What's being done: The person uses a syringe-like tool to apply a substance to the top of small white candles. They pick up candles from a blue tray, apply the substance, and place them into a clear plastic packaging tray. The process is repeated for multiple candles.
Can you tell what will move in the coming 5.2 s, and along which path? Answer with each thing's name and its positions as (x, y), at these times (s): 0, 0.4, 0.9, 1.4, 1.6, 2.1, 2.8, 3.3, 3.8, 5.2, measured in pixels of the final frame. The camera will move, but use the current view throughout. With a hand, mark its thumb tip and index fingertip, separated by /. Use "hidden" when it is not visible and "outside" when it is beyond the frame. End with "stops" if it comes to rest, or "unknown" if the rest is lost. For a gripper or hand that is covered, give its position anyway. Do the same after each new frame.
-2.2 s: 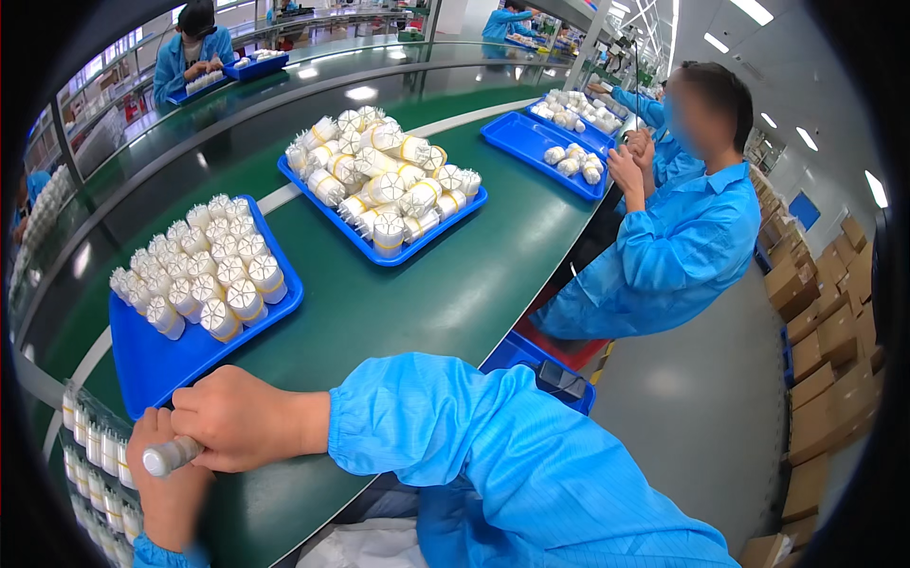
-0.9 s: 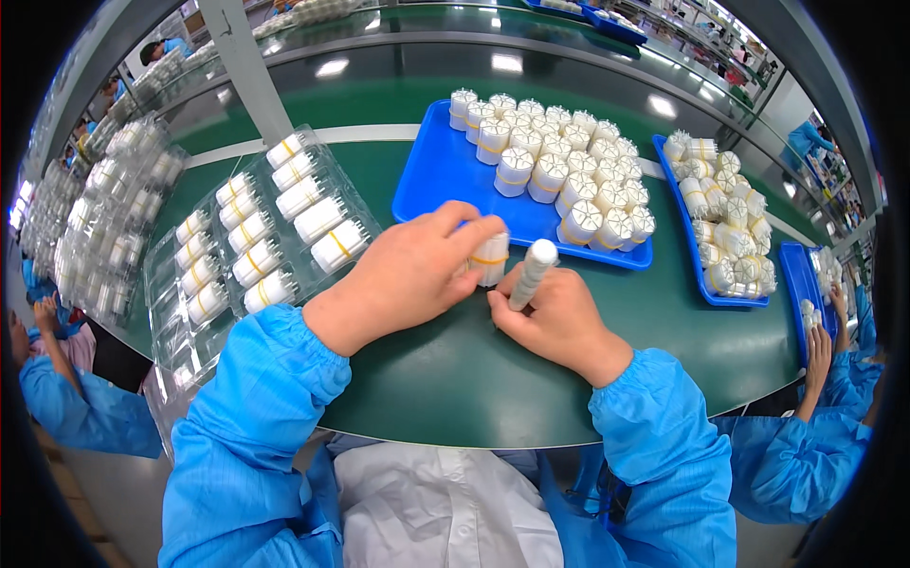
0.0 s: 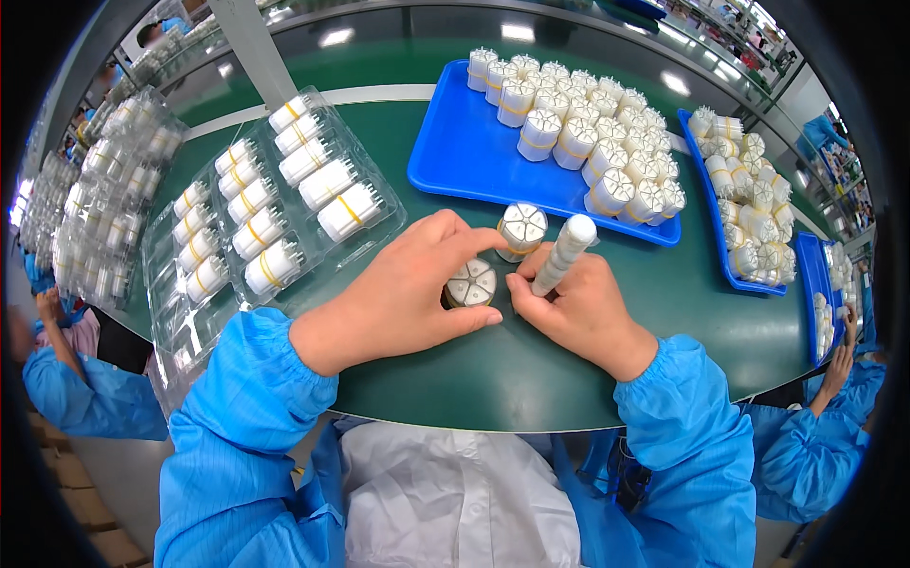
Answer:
tape-wrapped syringe-like tool: (562, 256) (631, 267) (616, 265) (620, 278) (620, 271) (632, 268) (631, 266) (637, 268) (621, 261) (635, 253)
white candle bundle with yellow band: (471, 284) (499, 304) (500, 310) (501, 312) (500, 309) (507, 312) (507, 309) (505, 306) (503, 309) (417, 248)
white candle bundle with yellow band: (520, 231) (520, 231) (520, 231) (520, 231) (520, 231) (520, 231) (520, 231) (520, 231) (520, 231) (524, 295)
left hand: (489, 317)/(496, 255) (513, 343)/(512, 277) (516, 338)/(514, 278) (510, 333)/(523, 271) (507, 328)/(516, 263) (507, 340)/(526, 272) (506, 339)/(517, 269) (501, 336)/(515, 265) (507, 336)/(514, 276) (535, 323)/(540, 248)
right hand: (512, 282)/(524, 283) (540, 274)/(550, 279) (528, 281)/(542, 288) (529, 279)/(539, 284) (532, 275)/(542, 286) (538, 274)/(548, 282) (536, 272)/(546, 281) (538, 273)/(548, 275) (533, 271)/(544, 278) (552, 259)/(561, 270)

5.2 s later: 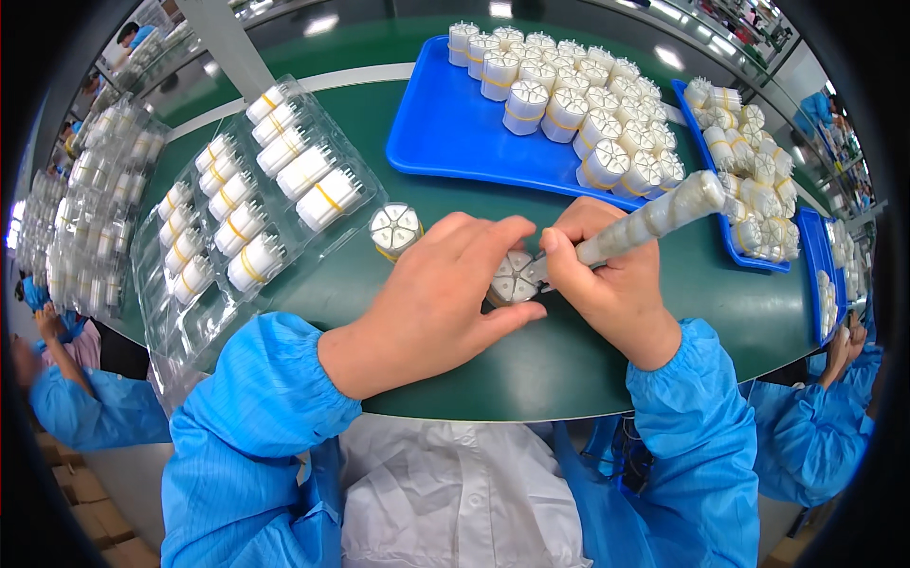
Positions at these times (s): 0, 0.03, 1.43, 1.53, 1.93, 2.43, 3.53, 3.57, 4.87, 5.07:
tape-wrapped syringe-like tool: (631, 230) (631, 233) (635, 215) (649, 208) (625, 223) (623, 227) (617, 220) (617, 219) (547, 239) (528, 253)
white candle bundle with yellow band: (395, 231) (395, 231) (395, 231) (395, 231) (395, 231) (395, 231) (365, 293) (349, 293) hidden hidden
white candle bundle with yellow band: (513, 278) (513, 279) (514, 275) (515, 276) (517, 276) (514, 281) (373, 232) (355, 232) hidden hidden
left hand: (526, 307)/(528, 227) (525, 305)/(526, 230) (506, 299)/(515, 223) (511, 302)/(519, 225) (509, 301)/(521, 224) (513, 310)/(532, 229) (382, 242)/(349, 192) (367, 240)/(332, 189) (478, 77)/(485, 11) (472, 94)/(494, 31)
right hand: (541, 239)/(552, 250) (540, 241)/(551, 251) (550, 228)/(559, 235) (557, 221)/(563, 232) (540, 238)/(551, 245) (539, 243)/(547, 248) (556, 223)/(570, 237) (556, 222)/(570, 237) (508, 253)/(528, 251) (506, 268)/(521, 261)

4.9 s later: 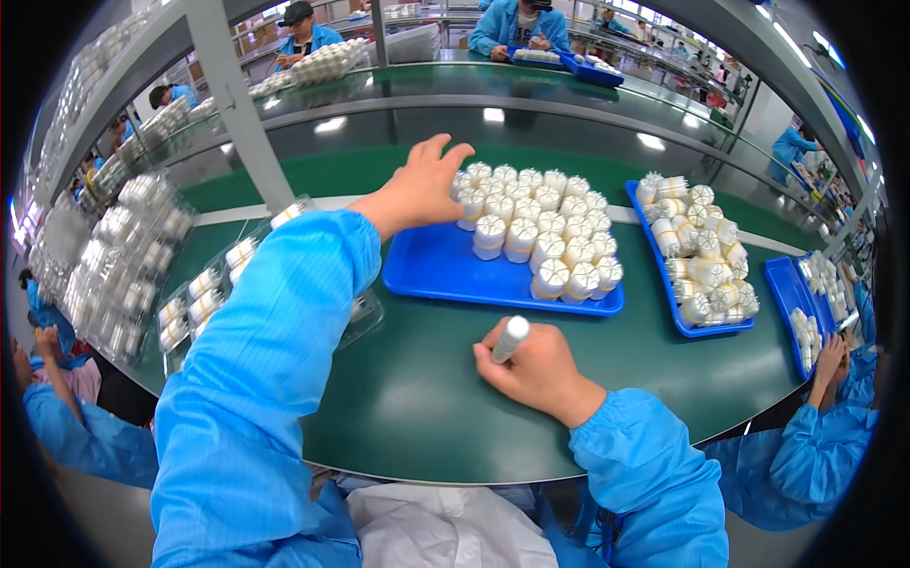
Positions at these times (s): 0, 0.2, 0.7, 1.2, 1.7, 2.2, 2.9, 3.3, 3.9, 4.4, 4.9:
tape-wrapped syringe-like tool: (508, 342) (493, 354) (500, 344) (522, 311) (528, 307) (538, 299) (525, 303) (534, 303) (514, 293) (512, 296) (556, 308)
white candle bundle with yellow band: hidden hidden (444, 221) (443, 263) (445, 345) (456, 351) (453, 353) (458, 353) (449, 349) (443, 348) (458, 350)
white candle bundle with yellow band: hidden hidden (471, 191) (444, 214) (424, 220) stops
left hand: (459, 209)/(465, 150) (455, 223)/(475, 164) (453, 227)/(473, 198) (453, 255)/(438, 216) (454, 372)/(453, 325) (465, 378)/(461, 329) (468, 375)/(461, 330) (468, 373)/(465, 328) (460, 371)/(459, 327) (452, 374)/(455, 326) (467, 377)/(466, 326)
right hand: (477, 354)/(493, 352) (476, 366)/(488, 361) (477, 359)/(491, 357) (487, 333)/(504, 338) (490, 330)/(503, 332) (477, 317)/(484, 327) (469, 324)/(474, 332) (475, 323)/(478, 329) (464, 320)/(471, 329) (462, 326)/(468, 333) (489, 323)/(493, 331)

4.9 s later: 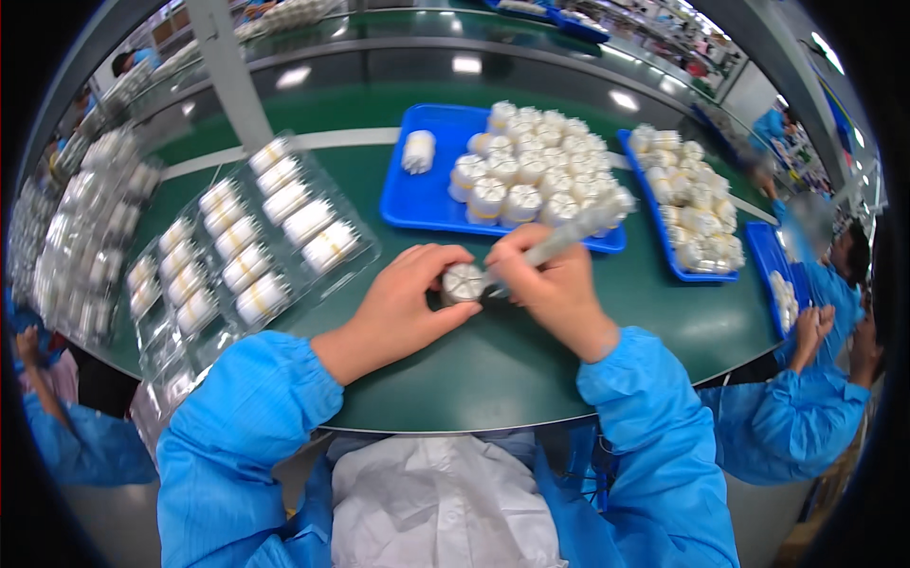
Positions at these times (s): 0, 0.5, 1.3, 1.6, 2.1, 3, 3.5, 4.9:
tape-wrapped syringe-like tool: (564, 237) (555, 259) (552, 247) (567, 242) (563, 249) (552, 243) (530, 238) (572, 220)
white candle bundle with yellow band: (461, 284) (462, 298) (463, 297) (461, 293) (465, 296) (465, 295) (404, 259) (386, 255)
white candle bundle with yellow band: (486, 200) (486, 200) (486, 200) (486, 200) (486, 200) (486, 200) (486, 200) (483, 313)
left hand: (471, 313)/(469, 258) (480, 329)/(464, 275) (472, 318)/(473, 264) (470, 315)/(469, 254) (467, 316)/(470, 260) (472, 322)/(474, 257) (416, 277)/(402, 229) (486, 339)/(489, 288)
right hand: (496, 253)/(498, 262) (482, 273)/(493, 277) (482, 264)/(489, 270) (496, 251)/(501, 263) (492, 262)/(496, 271) (484, 259)/(491, 265) (486, 254)/(492, 262) (508, 237)/(507, 249)

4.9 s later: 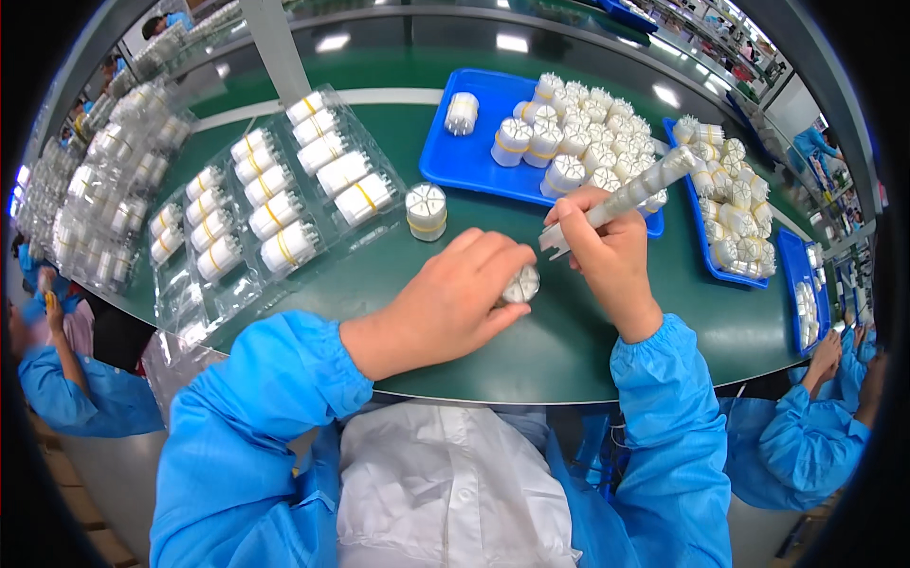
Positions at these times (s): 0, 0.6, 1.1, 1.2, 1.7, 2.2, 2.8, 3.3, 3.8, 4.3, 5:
tape-wrapped syringe-like tool: (620, 200) (608, 240) (624, 214) (628, 230) (607, 240) (612, 234) (613, 231) (618, 226) (621, 225) (625, 217) (590, 210)
white candle bundle with yellow band: (425, 212) (425, 212) (425, 212) (425, 212) (425, 212) (425, 212) (425, 212) (425, 212) (425, 212) (425, 212) (343, 263)
white candle bundle with yellow band: (519, 284) (511, 281) (504, 276) (509, 283) (511, 285) (513, 282) (512, 282) (511, 281) (508, 280) (500, 283) (347, 219)
left hand: (519, 311)/(529, 258) (527, 312)/(517, 249) (506, 300)/(519, 250) (512, 305)/(516, 253) (526, 315)/(511, 255) (515, 305)/(526, 250) (514, 304)/(523, 245) (516, 304)/(519, 242) (510, 305)/(518, 238) (504, 306)/(509, 236) (345, 208)/(321, 176)
right hand: (554, 209)/(551, 221) (529, 249)/(536, 254) (546, 222)/(548, 226) (546, 232)/(551, 236) (534, 250)/(544, 256) (542, 238)/(549, 252) (540, 239)/(545, 247) (544, 234)/(548, 247) (544, 234)/(549, 244) (556, 218)/(556, 235) (546, 220)/(556, 230)

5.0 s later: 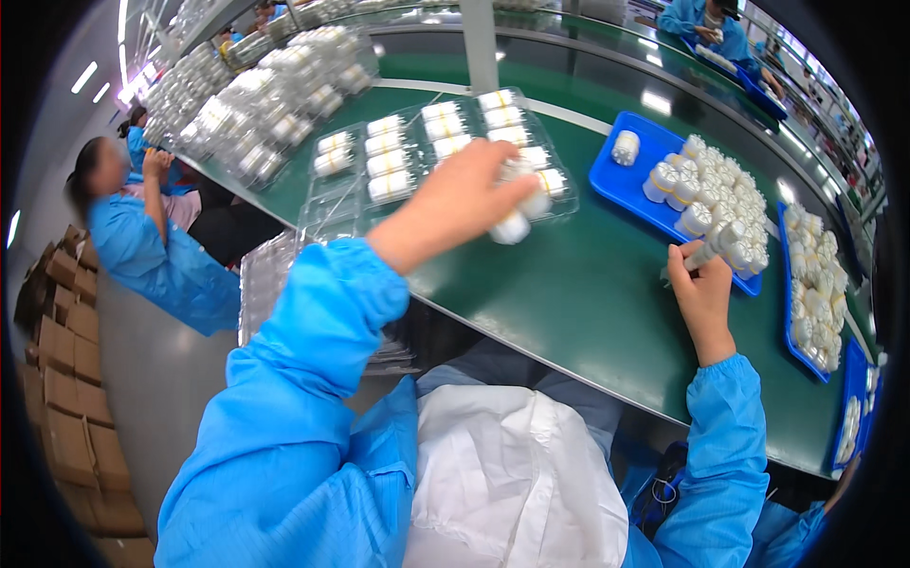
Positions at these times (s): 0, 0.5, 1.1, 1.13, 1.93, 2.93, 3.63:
tape-wrapped syringe-like tool: (707, 251) (703, 252) (701, 266) (701, 266) (688, 256) (699, 250) (722, 257)
white candle bundle with yellow band: (509, 226) (309, 214) (333, 231) (333, 231) (333, 230) (364, 220) (364, 220)
white candle bundle with yellow band: (528, 190) (341, 155) (333, 180) stops
white candle bundle with yellow band: (624, 148) (624, 148) (624, 148) (624, 148) (624, 148) (622, 254) (631, 284)
left hand: (526, 182)/(508, 152) (347, 151)/(329, 145) (315, 130)/(319, 138) (323, 154)/(321, 154) (339, 212)/(347, 192) (629, 263)/(642, 236) (633, 305)/(646, 258)
right hand: (672, 250)/(676, 261) (668, 252)/(674, 263) (665, 259)/(674, 272) (665, 260)/(673, 272) (654, 259)/(660, 270) (663, 251)/(667, 263) (664, 253)/(668, 264)

